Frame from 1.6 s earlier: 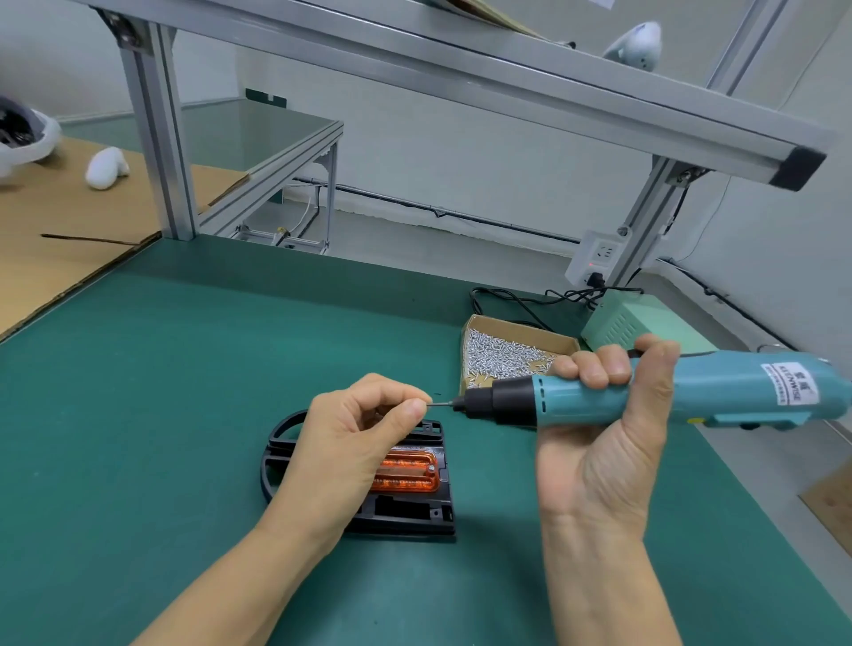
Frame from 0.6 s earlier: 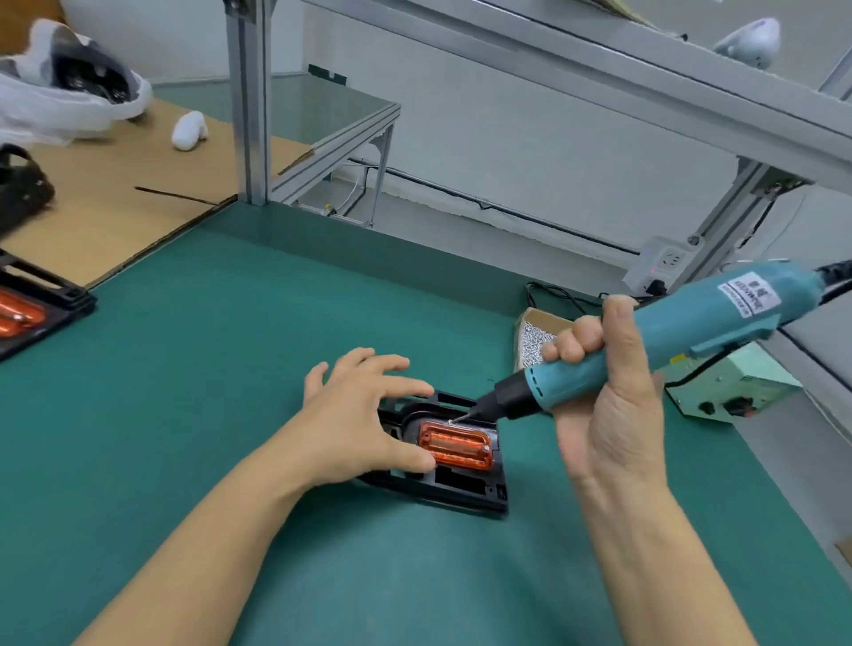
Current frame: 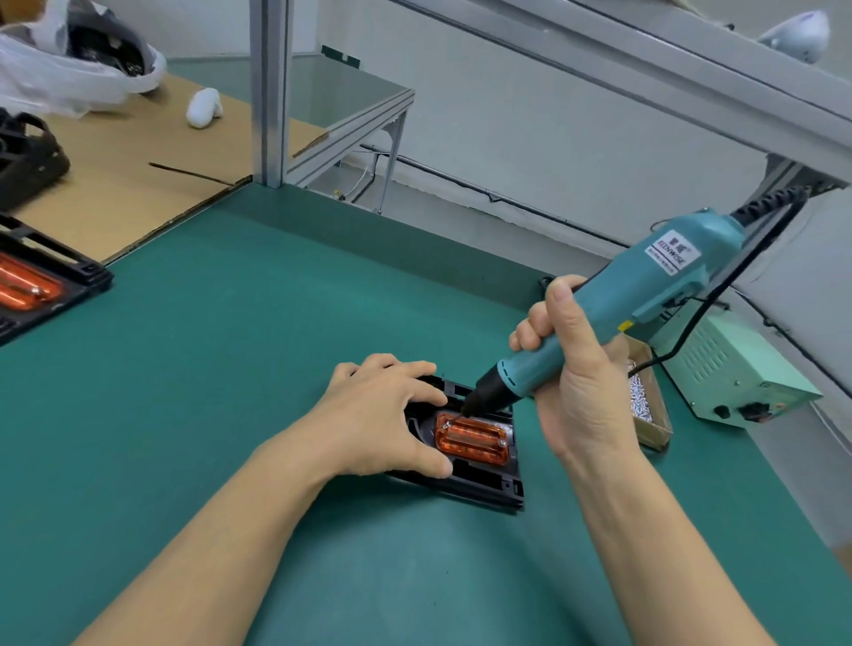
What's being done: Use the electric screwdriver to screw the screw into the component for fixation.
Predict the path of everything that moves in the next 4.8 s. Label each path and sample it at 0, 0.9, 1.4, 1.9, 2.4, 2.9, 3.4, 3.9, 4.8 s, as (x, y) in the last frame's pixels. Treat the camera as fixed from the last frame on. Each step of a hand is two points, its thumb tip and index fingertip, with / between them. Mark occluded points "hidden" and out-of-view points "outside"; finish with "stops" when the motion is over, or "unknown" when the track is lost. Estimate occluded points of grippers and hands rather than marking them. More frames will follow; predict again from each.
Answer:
teal electric screwdriver: (606, 309) (569, 280) (559, 279) (570, 284) (586, 288) (754, 325) outside outside (766, 537)
black taillight component with orange lens: (443, 442) (447, 441) (448, 439) (448, 440) (451, 440) (457, 441) (476, 438) (488, 435) (485, 435)
left hand: (455, 472)/(457, 390) (455, 466)/(451, 366) (451, 464)/(452, 348) (451, 466)/(447, 347) (449, 467)/(445, 349) (449, 473)/(446, 349) (466, 479)/(468, 365) (469, 466)/(471, 377) (468, 463)/(472, 380)
right hand: (545, 284)/(556, 291) (495, 282)/(505, 272) (477, 286)/(492, 287) (490, 286)/(503, 292) (501, 287)/(512, 283) (684, 290)/(663, 303) outside (797, 487)/(806, 497) (729, 484)/(768, 509)

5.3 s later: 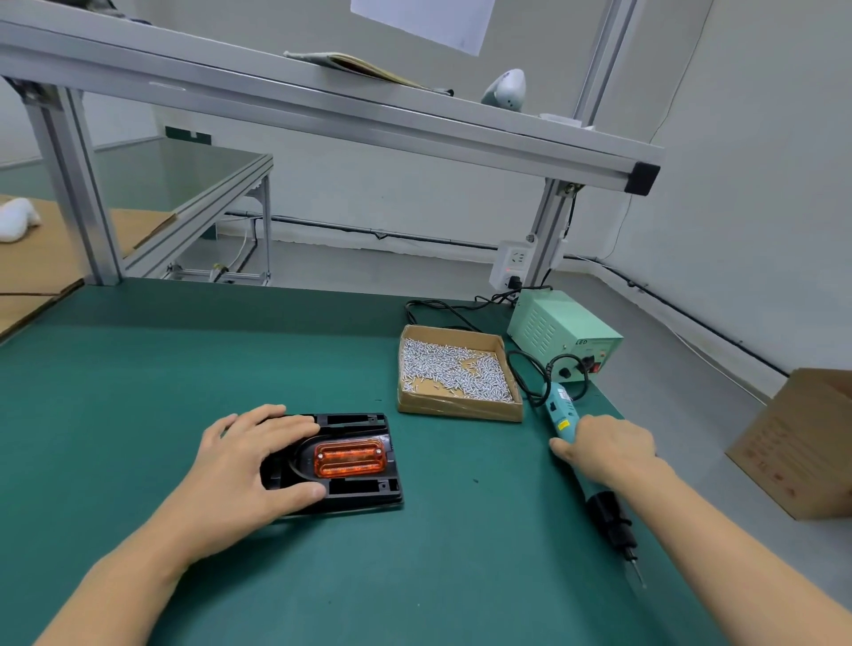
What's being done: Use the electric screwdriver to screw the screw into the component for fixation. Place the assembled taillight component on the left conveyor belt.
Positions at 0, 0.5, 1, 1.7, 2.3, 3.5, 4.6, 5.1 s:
teal electric screwdriver: (586, 462) (578, 464) (573, 460) (565, 451) (565, 451) hidden hidden hidden
black taillight component with orange lens: (324, 464) (320, 464) (322, 463) (320, 468) (303, 442) outside outside outside
left hand: (320, 495)/(327, 414) (321, 495)/(326, 418) (326, 523)/(330, 414) (302, 508)/(293, 419) (250, 461)/(213, 424) outside outside outside
right hand: (553, 430)/(587, 442) (539, 425)/(581, 443) (453, 385)/(460, 356) (324, 432)/(313, 395) (327, 407)/(326, 388) outside outside outside

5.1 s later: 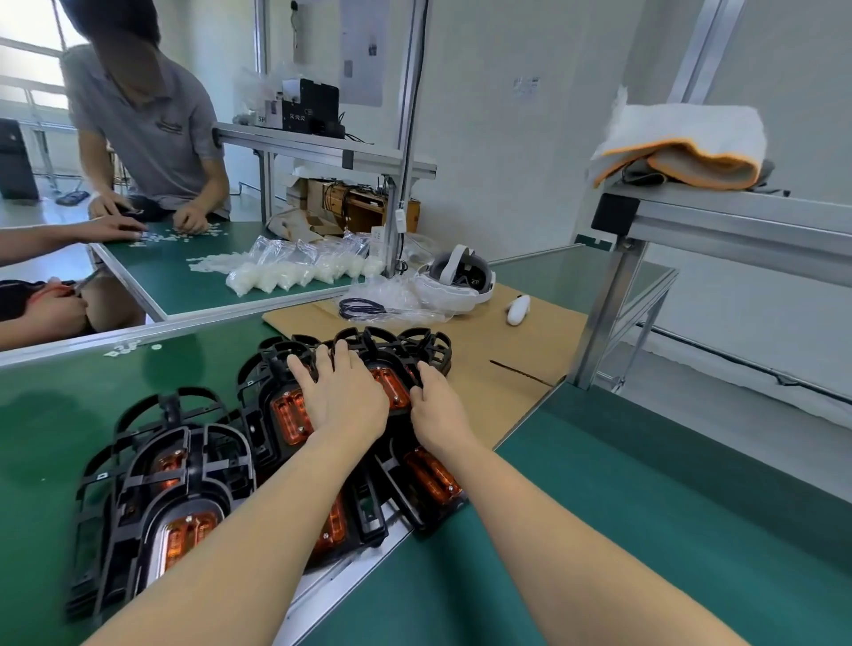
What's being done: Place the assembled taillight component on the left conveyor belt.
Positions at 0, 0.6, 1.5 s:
black taillight component with orange lens: (378, 377) (376, 385) (385, 396)
left hand: (363, 374)/(349, 338) (385, 376)/(368, 342) (410, 380)/(392, 344)
right hand: (418, 385)/(416, 369) (407, 402)/(414, 371) (452, 421)/(459, 415)

